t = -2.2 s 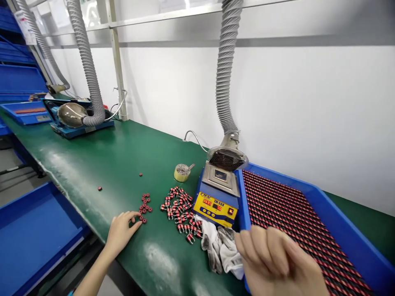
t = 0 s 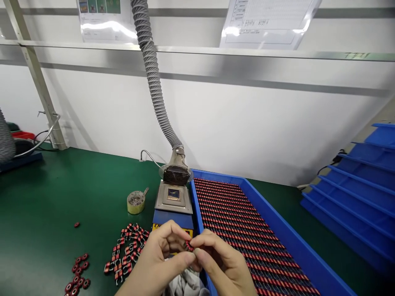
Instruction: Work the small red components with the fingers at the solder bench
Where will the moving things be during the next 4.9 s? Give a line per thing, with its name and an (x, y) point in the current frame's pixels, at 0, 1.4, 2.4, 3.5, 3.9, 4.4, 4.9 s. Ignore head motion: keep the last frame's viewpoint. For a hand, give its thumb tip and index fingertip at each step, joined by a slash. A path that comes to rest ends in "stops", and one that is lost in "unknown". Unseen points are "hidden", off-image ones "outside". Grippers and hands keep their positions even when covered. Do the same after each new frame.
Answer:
small red wire-wound ring: (189, 245) (193, 247) (190, 253) (191, 250) (193, 252) stops
left hand: (197, 252)/(189, 245) (194, 244)/(193, 243) (199, 266)/(190, 252) (194, 252)/(193, 249) (195, 252)/(195, 248) (195, 243)/(193, 249) (194, 244)/(196, 249)
right hand: (195, 247)/(188, 249) (211, 236)/(208, 240) (195, 249)/(190, 257) (198, 246)/(194, 254) (197, 247)/(195, 264) (198, 243)/(199, 259) (199, 238)/(198, 252)

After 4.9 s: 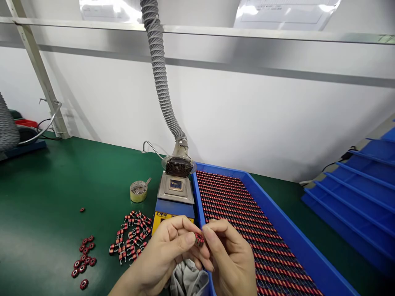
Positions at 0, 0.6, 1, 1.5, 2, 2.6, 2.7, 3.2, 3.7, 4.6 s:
small red wire-wound ring: (199, 239) (198, 238) (188, 235) (195, 240) (196, 240) (197, 240) (198, 241) (199, 241) (198, 241) (194, 242)
left hand: (199, 232)/(200, 236) (201, 240)/(205, 230) (191, 239)/(190, 236) (206, 252)/(199, 238) (197, 236)/(197, 236) (197, 230)/(197, 236) (198, 231)/(197, 236) (199, 231)/(198, 240) (199, 231)/(198, 239) (198, 240)/(195, 242)
right hand: (205, 226)/(202, 239) (207, 234)/(206, 243) (198, 233)/(197, 244) (200, 237)/(197, 246) (202, 237)/(199, 249) (203, 233)/(199, 242) (202, 236)/(197, 240) (202, 233)/(198, 247) (201, 232)/(199, 246) (201, 239)/(187, 229)

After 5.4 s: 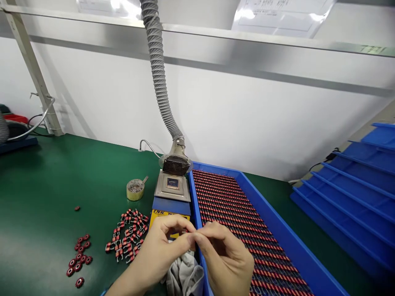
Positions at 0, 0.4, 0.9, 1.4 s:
left hand: (199, 233)/(198, 237) (188, 228)/(192, 238) (185, 227)/(189, 237) (182, 229)/(190, 236)
right hand: (194, 229)/(194, 239) (199, 232)/(200, 226) (198, 231)/(200, 225) (196, 234)/(192, 227)

